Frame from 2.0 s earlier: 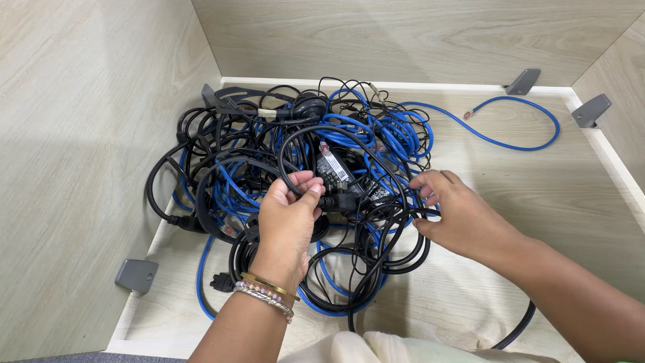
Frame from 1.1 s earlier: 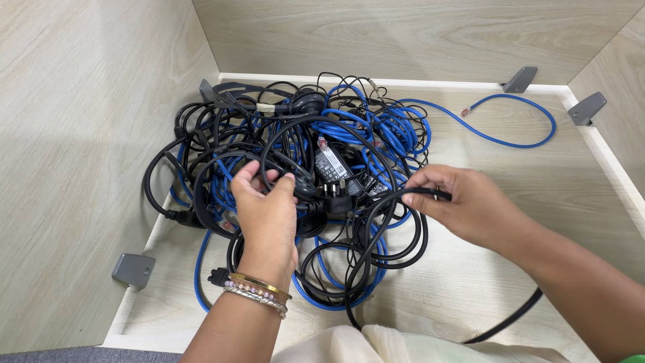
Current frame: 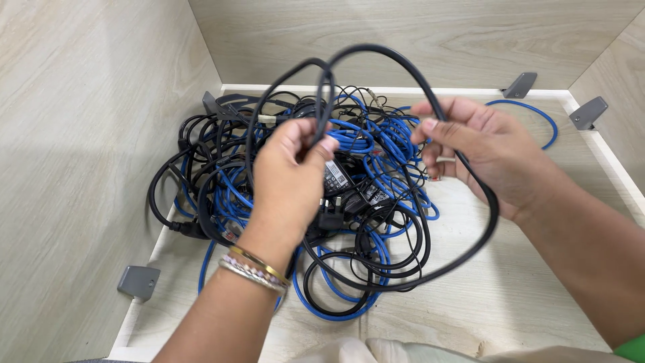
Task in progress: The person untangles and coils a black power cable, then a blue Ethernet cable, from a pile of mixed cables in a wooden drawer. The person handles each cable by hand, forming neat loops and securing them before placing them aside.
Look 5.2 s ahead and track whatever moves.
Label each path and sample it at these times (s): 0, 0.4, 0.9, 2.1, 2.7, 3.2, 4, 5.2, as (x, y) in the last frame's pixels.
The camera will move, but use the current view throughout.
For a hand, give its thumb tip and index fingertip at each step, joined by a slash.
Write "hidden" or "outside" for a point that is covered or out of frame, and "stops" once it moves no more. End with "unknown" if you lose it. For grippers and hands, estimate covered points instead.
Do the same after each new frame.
thick black power cable: (388, 161) (364, 126) (384, 115) (398, 155) (372, 144) (401, 156) (380, 142) (397, 142)
left hand: (334, 141)/(331, 128) (299, 113)/(303, 110) (367, 201)/(332, 167) (385, 198)/(370, 157) (377, 165)/(371, 163) (398, 185)/(400, 174) (353, 168)/(363, 123) (355, 110)/(354, 85)
right hand: (432, 125)/(416, 119) (447, 125)/(432, 137) (483, 96)/(460, 95) (398, 147)/(389, 144) (391, 159)/(378, 149) (408, 133)/(401, 118) (397, 134)/(382, 146) (414, 182)/(387, 168)

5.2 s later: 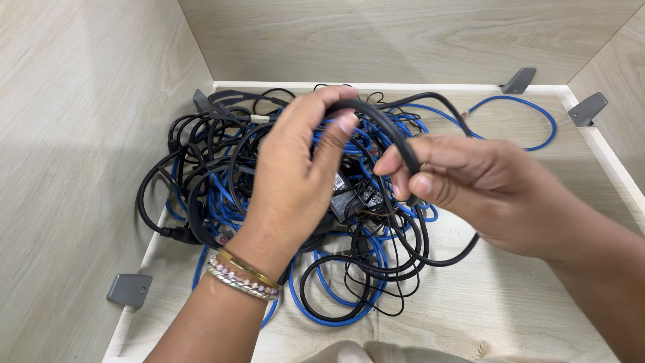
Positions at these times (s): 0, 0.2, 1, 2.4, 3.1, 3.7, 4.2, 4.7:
thick black power cable: (398, 146) (410, 129) (386, 168) (381, 215) (378, 203) (389, 221) (381, 206) (369, 185)
left hand: (355, 112)/(354, 86) (351, 96)/(362, 74) (398, 168)/(400, 155) (364, 174)/(387, 188) (379, 183)/(366, 181) (384, 244)/(396, 195) (375, 185)/(364, 181) (355, 148)/(348, 151)
right hand: (416, 187)/(388, 172) (456, 142)/(428, 126) (391, 143)/(377, 125) (368, 209)/(359, 197) (386, 184)/(376, 207) (373, 215)/(383, 221) (385, 195)/(381, 197) (386, 187)/(367, 194)

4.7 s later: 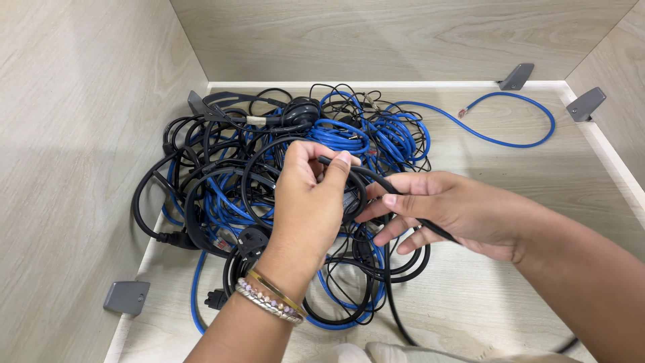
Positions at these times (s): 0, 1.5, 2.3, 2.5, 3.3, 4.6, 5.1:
thick black power cable: (363, 192) (380, 191) (380, 172) (389, 177) (385, 180) (380, 196) (380, 193)
left hand: (348, 153)/(340, 156) (381, 167)/(376, 182) (337, 146)/(358, 164) (372, 154)/(382, 163) (350, 140)/(360, 168) (361, 153)/(370, 174) (351, 159)/(360, 182)
right hand: (381, 193)/(361, 200) (382, 202)/(379, 188) (395, 168)/(378, 183) (394, 167)/(385, 185) (383, 189)/(381, 188) (388, 181)/(377, 191) (390, 166)/(381, 186)

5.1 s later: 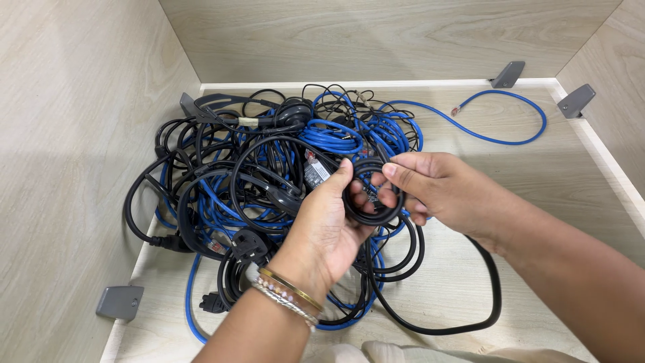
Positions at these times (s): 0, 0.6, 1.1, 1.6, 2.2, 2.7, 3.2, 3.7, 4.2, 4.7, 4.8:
thick black power cable: (374, 195) (383, 197) (367, 185) (393, 203) (380, 205) (373, 171) (401, 201) (387, 208) (372, 173) (367, 160) (375, 165)
left hand: (344, 161)/(354, 184) (364, 156)/(369, 171) (327, 155)/(345, 173) (372, 168)/(391, 178) (374, 182)/(380, 191) (337, 148)/(356, 157) (400, 170)/(391, 198) (384, 176)/(385, 199) (330, 139)/(346, 160) (312, 137)/(339, 151) (327, 149)/(346, 168)
right hand: (383, 168)/(374, 188) (371, 209)/(376, 199) (397, 162)/(376, 191) (389, 168)/(401, 202) (373, 172)/(373, 199) (387, 148)/(371, 137) (394, 160)/(379, 161) (391, 166)/(377, 179) (392, 151)/(373, 165) (428, 144)/(380, 160) (420, 137)/(392, 163)

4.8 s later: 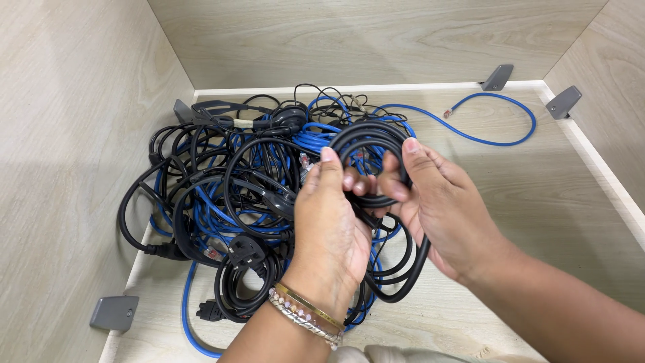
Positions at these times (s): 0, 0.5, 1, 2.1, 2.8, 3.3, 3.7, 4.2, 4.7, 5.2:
thick black power cable: (371, 168) (384, 203) (366, 165) (379, 206) (368, 173) (383, 178) (377, 179) (386, 186) (380, 199) (372, 193)
left hand: (323, 152)/(342, 172) (375, 169)/(381, 187) (324, 131)/(332, 153) (365, 153)/(362, 186) (312, 133)/(330, 165) (373, 148)/(371, 173) (355, 147)/(366, 167) (356, 154)/(366, 175) (361, 178)/(371, 185) (351, 166)/(359, 178)
right hand: (414, 140)/(388, 167) (394, 149)/(402, 181) (402, 136)/(376, 162) (382, 171)/(386, 202) (403, 138)/(371, 163) (384, 146)/(382, 158) (405, 144)/(376, 171) (394, 165)/(379, 166) (368, 181)/(367, 178) (381, 143)/(369, 179)

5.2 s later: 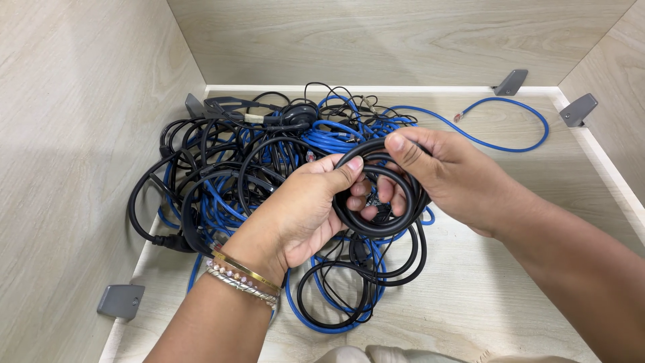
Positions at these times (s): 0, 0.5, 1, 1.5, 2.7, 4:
thick black power cable: (381, 189) (365, 149) (380, 185) (367, 179) (368, 202) (371, 203)
left hand: (361, 161)/(368, 173) (330, 135)/(342, 147) (380, 136)/(374, 179) (334, 124)/(336, 164) (369, 138)/(358, 189) (380, 151)/(366, 196)
right hand: (391, 139)/(378, 175) (416, 128)/(385, 151) (394, 137)/(390, 168) (389, 141)/(372, 168) (363, 181)/(371, 178) (376, 179)/(380, 193)

